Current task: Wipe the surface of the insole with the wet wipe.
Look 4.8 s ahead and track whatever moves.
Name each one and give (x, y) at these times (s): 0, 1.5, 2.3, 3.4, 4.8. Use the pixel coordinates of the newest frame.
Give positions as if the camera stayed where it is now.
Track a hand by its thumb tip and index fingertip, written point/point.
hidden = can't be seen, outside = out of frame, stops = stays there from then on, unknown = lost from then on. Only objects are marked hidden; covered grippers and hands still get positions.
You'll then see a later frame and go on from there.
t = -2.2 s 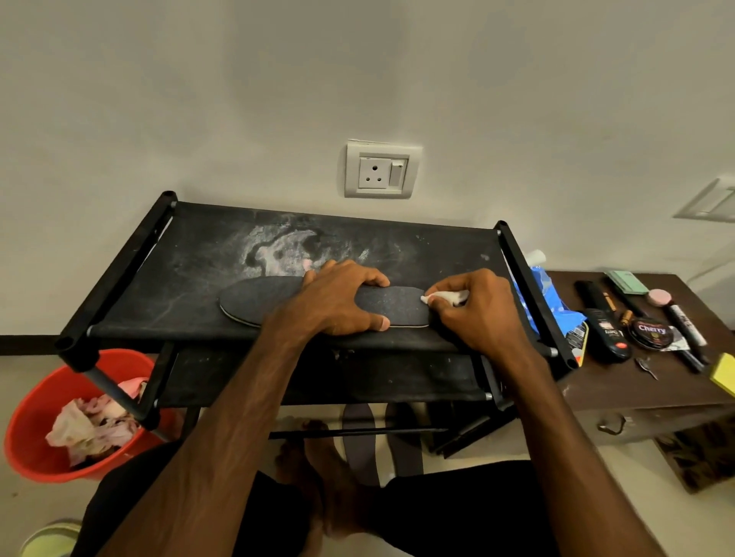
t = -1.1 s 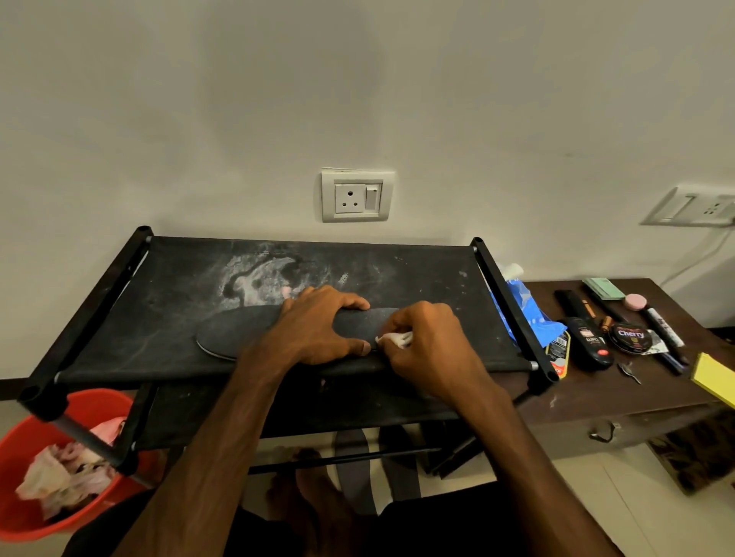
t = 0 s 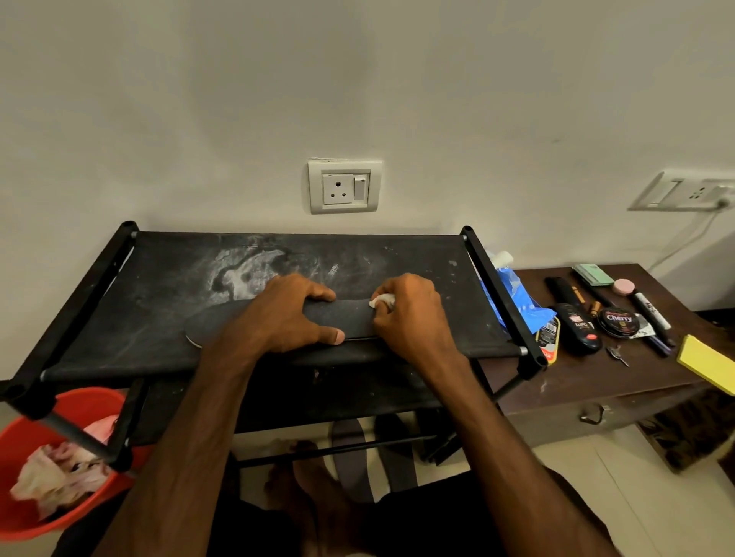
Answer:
plain dark grey insole: (296, 323) (297, 324) (290, 325) (296, 324) (320, 305)
white wet wipe: (384, 301) (372, 290) (351, 318) (411, 296) (415, 298)
left hand: (345, 334)/(338, 292) (345, 336)/(334, 291) (346, 336)/(324, 279) (343, 335)/(335, 293) (349, 329)/(333, 263)
right hand: (384, 303)/(375, 304) (367, 296)/(357, 290) (337, 324)/(323, 319) (399, 297)/(394, 297) (395, 298)/(393, 294)

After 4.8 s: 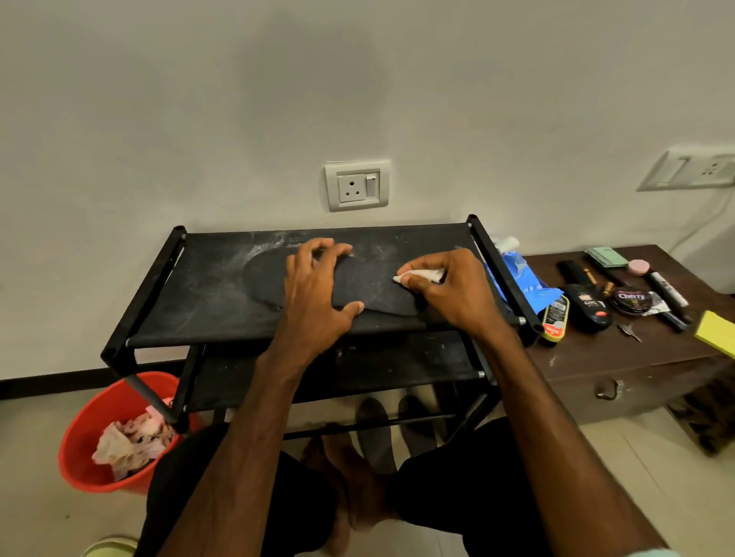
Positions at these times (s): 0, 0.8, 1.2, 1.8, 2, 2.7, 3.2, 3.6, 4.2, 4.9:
plain dark grey insole: (339, 281) (204, 299) (192, 546) (273, 515) (302, 511) (303, 479) stops
grey patterned insole: hidden (253, 477) (253, 477) (253, 477) (253, 477) (253, 477) (253, 477) (253, 477) (249, 489) (181, 532)
white wet wipe: (421, 276) (328, 381) (260, 507) (274, 473) (300, 474) (274, 463) (279, 457) (279, 466) (266, 467) (217, 508)
left hand: (365, 305)/(349, 248) (215, 366)/(213, 359) outside (247, 523)/(245, 532) (280, 526)/(275, 533) (291, 492)/(292, 493) (263, 497)/(244, 504) (271, 513)/(238, 524) (253, 531)/(239, 534) (154, 490)/(152, 472)
right hand: (403, 276)/(402, 273) (294, 377)/(296, 368) (225, 538)/(227, 528) (271, 474)/(279, 467) (301, 473)/(304, 463) (270, 458)/(280, 442) (278, 450)/(284, 439) (274, 463)/(286, 441) (263, 467)/(274, 461) (225, 516)/(225, 504)

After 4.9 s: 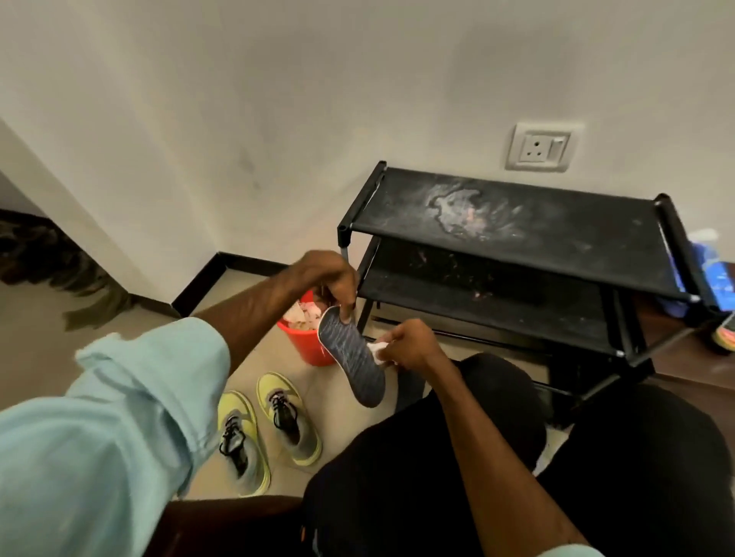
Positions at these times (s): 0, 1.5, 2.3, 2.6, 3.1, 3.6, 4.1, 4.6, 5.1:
grey patterned insole: (353, 356) (503, 201) (552, 227) (560, 229) stops
white wet wipe: (378, 350) (543, 190) (527, 205) (526, 205) (505, 198) (499, 216) (499, 214) (510, 211) (515, 202)
left hand: (347, 320)/(343, 313) (464, 117)/(459, 134) (502, 222)/(478, 183) (514, 235)/(490, 186) (513, 238)/(481, 177) (513, 242)/(479, 174) (510, 241)/(480, 178) (510, 239)/(480, 182) (510, 240)/(479, 184)
right hand: (383, 356)/(382, 351) (537, 195)/(528, 187) (516, 209)/(512, 201) (515, 210)/(510, 201) (497, 204)/(486, 199) (495, 222)/(477, 218) (490, 220)/(477, 216) (502, 220)/(489, 213) (507, 208)/(499, 202)

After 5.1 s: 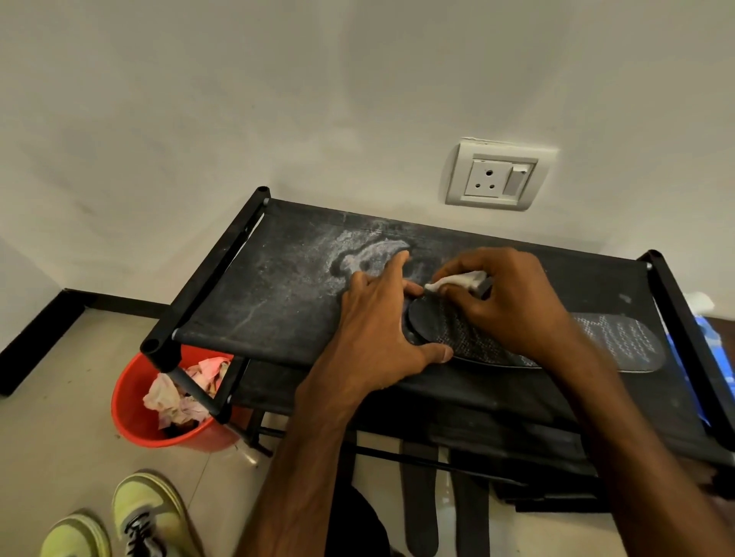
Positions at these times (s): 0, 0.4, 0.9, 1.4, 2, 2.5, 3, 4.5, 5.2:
white wet wipe: (458, 281) (435, 299) (438, 292) (435, 304) (454, 285) (451, 298) (448, 302) (431, 299) (479, 258)
left hand: (452, 350)/(403, 247) (450, 350)/(398, 242) (451, 348)/(402, 242) (452, 350)/(405, 247) (452, 348)/(402, 243) (453, 351)/(405, 250) (439, 343)/(418, 260) (435, 344)/(411, 254) (437, 344)/(413, 242)
right hand: (446, 289)/(434, 280) (426, 304)/(411, 296) (429, 294)/(417, 282) (427, 312)/(406, 303) (439, 290)/(429, 282) (440, 308)/(419, 298) (435, 313)/(417, 304) (415, 304)/(404, 288) (463, 260)/(459, 250)

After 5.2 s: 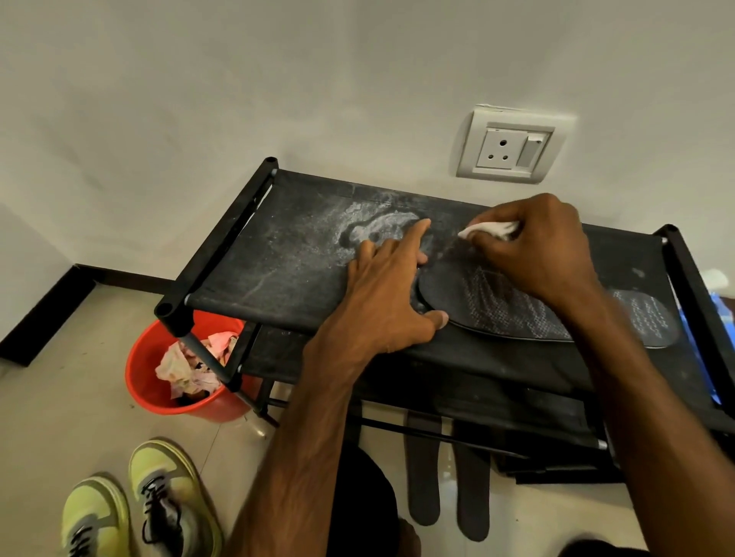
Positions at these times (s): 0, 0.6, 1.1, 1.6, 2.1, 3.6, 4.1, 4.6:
white wet wipe: (490, 230) (453, 263) (462, 264) (480, 262) (481, 263) (497, 306) (497, 303) (520, 242)
left hand: (446, 314)/(423, 213) (451, 319)/(415, 207) (460, 315)/(421, 208) (464, 313)/(453, 258) stops
right hand: (474, 231)/(470, 221) (441, 269)/(426, 259) (450, 271)/(435, 262) (464, 273)/(452, 263) (465, 273)/(454, 266) (480, 318)/(464, 314) (482, 319)/(467, 315) (504, 243)/(496, 234)

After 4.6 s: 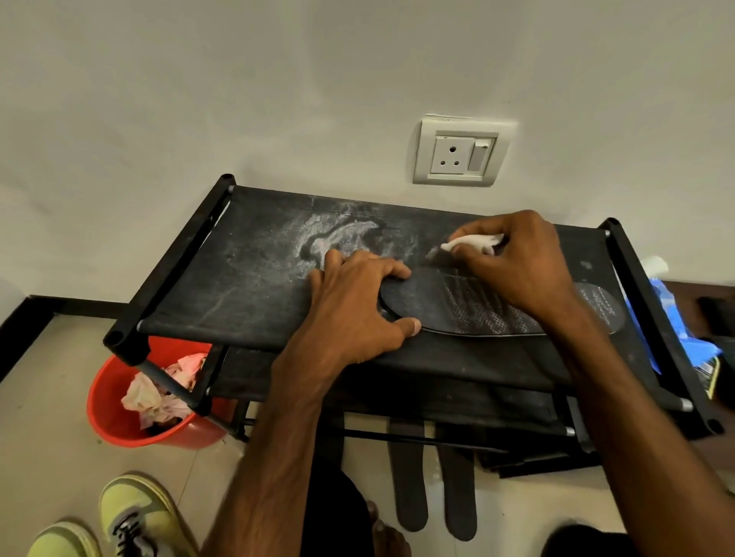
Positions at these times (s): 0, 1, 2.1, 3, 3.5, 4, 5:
white wet wipe: (473, 243) (451, 261) (449, 263) (425, 266) (427, 263) (436, 268) (421, 287)
left hand: (423, 320)/(410, 264) (444, 321)/(417, 249) (442, 323)/(417, 252) (443, 326)/(384, 212) (444, 325)/(376, 206) (442, 324)/(381, 208) (435, 321)/(388, 218)
right hand: (459, 245)/(451, 237) (445, 264)/(427, 256) (441, 269)/(425, 257) (418, 275)/(400, 264) (417, 270)/(404, 260) (422, 278)/(406, 268) (409, 297)/(393, 287)

